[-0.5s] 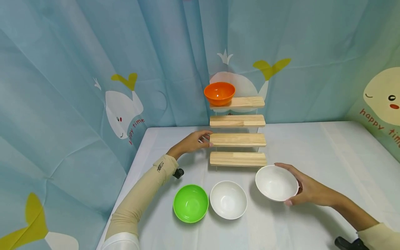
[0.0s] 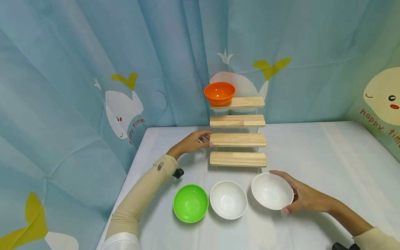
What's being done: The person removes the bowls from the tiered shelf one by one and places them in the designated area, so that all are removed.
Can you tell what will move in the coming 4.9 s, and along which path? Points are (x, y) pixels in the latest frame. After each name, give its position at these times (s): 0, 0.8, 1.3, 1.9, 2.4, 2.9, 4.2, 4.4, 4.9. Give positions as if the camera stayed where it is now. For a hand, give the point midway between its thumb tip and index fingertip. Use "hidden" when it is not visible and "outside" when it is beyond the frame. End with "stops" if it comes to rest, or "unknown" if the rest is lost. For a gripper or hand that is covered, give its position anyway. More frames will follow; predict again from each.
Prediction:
white bowl: (273, 192) (269, 200) stops
right hand: (284, 190) (282, 197) (282, 198) (283, 198) (287, 194) (298, 174) (278, 128) (274, 122) (261, 109)

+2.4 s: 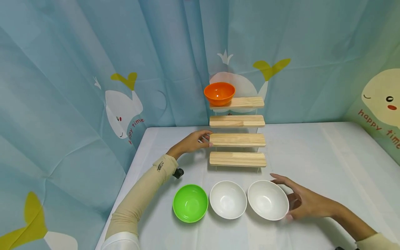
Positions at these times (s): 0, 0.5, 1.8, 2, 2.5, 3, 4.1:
right hand: (287, 194) (297, 174) (278, 128) (274, 122) (261, 110) (253, 99) (237, 89)

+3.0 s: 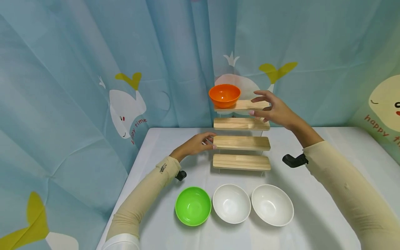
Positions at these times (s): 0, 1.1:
right hand: (259, 102) (243, 91)

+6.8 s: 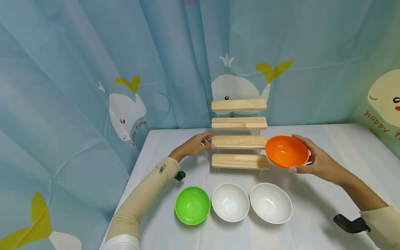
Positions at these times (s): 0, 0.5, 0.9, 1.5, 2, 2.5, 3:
orange bowl: (287, 151) (300, 165) (307, 178) (311, 190) (312, 195) (314, 197) (314, 198)
right hand: (299, 152) (312, 165) (321, 178) (324, 189) (324, 194) (326, 197) (328, 198)

